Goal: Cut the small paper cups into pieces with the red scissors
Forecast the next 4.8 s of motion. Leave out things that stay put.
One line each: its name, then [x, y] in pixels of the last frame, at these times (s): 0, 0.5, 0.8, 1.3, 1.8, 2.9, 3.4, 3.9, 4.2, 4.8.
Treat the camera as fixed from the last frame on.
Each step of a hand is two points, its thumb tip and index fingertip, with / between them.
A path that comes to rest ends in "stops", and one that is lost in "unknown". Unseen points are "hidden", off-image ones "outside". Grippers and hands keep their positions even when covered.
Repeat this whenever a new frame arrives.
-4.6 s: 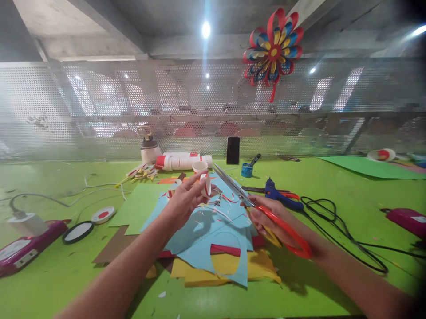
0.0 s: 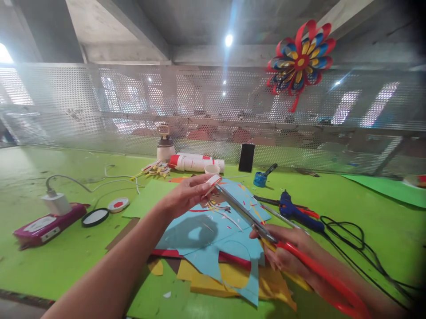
red and yellow handled scissors: [273, 241] [273, 245] [272, 245] [273, 247] [272, 247] [271, 250] [271, 249] [272, 251] [272, 251] [271, 245]
left hand: [211, 187]/[222, 181] [214, 187]/[225, 184] [215, 189]/[225, 185] [214, 190]/[225, 186] [215, 189]/[225, 186] [215, 191]/[223, 187] [215, 190]/[223, 186] [216, 192]/[223, 188] [217, 192]/[225, 191] [212, 188]/[217, 179]
right hand: [271, 252]/[252, 241] [259, 255]/[253, 246] [259, 256]/[254, 250] [259, 255]/[254, 251] [257, 256]/[249, 248] [255, 256]/[250, 250] [255, 255]/[250, 250] [257, 255]/[257, 258] [257, 256]/[255, 258] [261, 256]/[256, 251]

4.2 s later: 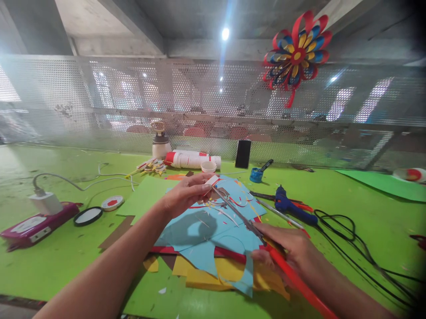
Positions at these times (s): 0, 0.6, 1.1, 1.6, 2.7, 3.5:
red and yellow handled scissors: [266, 245] [266, 239] [263, 231] [264, 232] stops
left hand: [212, 188]/[220, 187] [207, 184]/[212, 175] [216, 187]/[214, 171] [222, 188]/[219, 164] stops
right hand: [252, 250]/[250, 252] [256, 250]/[251, 246] [256, 243]/[247, 228] [254, 245]/[248, 226] [254, 246]/[249, 218] [256, 243]/[253, 220]

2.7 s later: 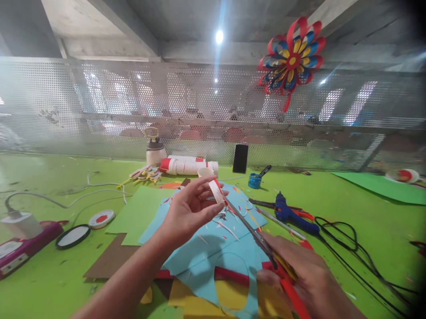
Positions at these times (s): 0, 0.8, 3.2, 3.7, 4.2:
red and yellow handled scissors: [270, 253] [270, 253] hidden hidden [270, 270]
cut-down white and red paper cup: [216, 191] [217, 192] [207, 212] [207, 211] [209, 208]
left hand: [222, 207]/[218, 179] [222, 207]/[216, 178] [205, 202]/[205, 218] [205, 202]/[213, 222] [204, 198]/[211, 216]

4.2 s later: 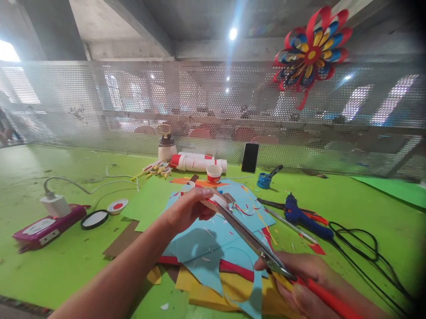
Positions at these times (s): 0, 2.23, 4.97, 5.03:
red and yellow handled scissors: [276, 264] [283, 274] hidden hidden
cut-down white and red paper cup: [217, 201] [213, 201] [214, 211] [214, 211]
left hand: [213, 191]/[219, 209] [209, 187]/[222, 207] [211, 196]/[228, 216] [212, 197]/[229, 216]
right hand: [292, 290]/[254, 269] [316, 311]/[265, 277] unknown

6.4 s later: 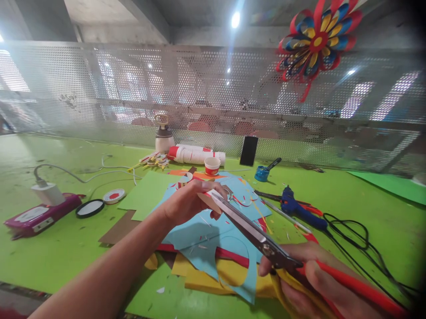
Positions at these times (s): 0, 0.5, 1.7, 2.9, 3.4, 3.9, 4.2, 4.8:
red and yellow handled scissors: [278, 256] [278, 256] [282, 241] [272, 235] [274, 236] stops
cut-down white and red paper cup: [212, 198] [212, 199] [220, 183] [217, 174] [221, 178] stops
left hand: [212, 184]/[224, 203] [212, 184]/[223, 204] [220, 194]/[226, 172] [226, 187]/[217, 161] [224, 192]/[225, 163] [227, 193]/[226, 165] stops
right hand: [303, 260]/[263, 270] [301, 264]/[262, 270] [290, 263]/[264, 253] [265, 246]/[265, 222] [267, 245]/[266, 221] [265, 246]/[264, 221] [269, 246]/[264, 223] [279, 244]/[268, 221]

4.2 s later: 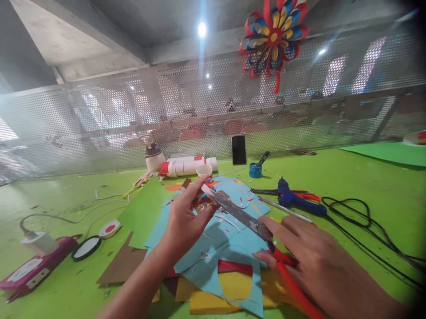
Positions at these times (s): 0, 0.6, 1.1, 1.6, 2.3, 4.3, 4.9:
red and yellow handled scissors: [270, 239] [270, 238] [270, 238] [270, 240] [270, 241] [267, 227] [267, 228]
right hand: [264, 251]/[258, 226] [271, 248]/[261, 223] [273, 246]/[262, 226] [275, 247]/[261, 227] [286, 248]/[260, 228] [272, 232]/[261, 223] [269, 231]/[260, 217]

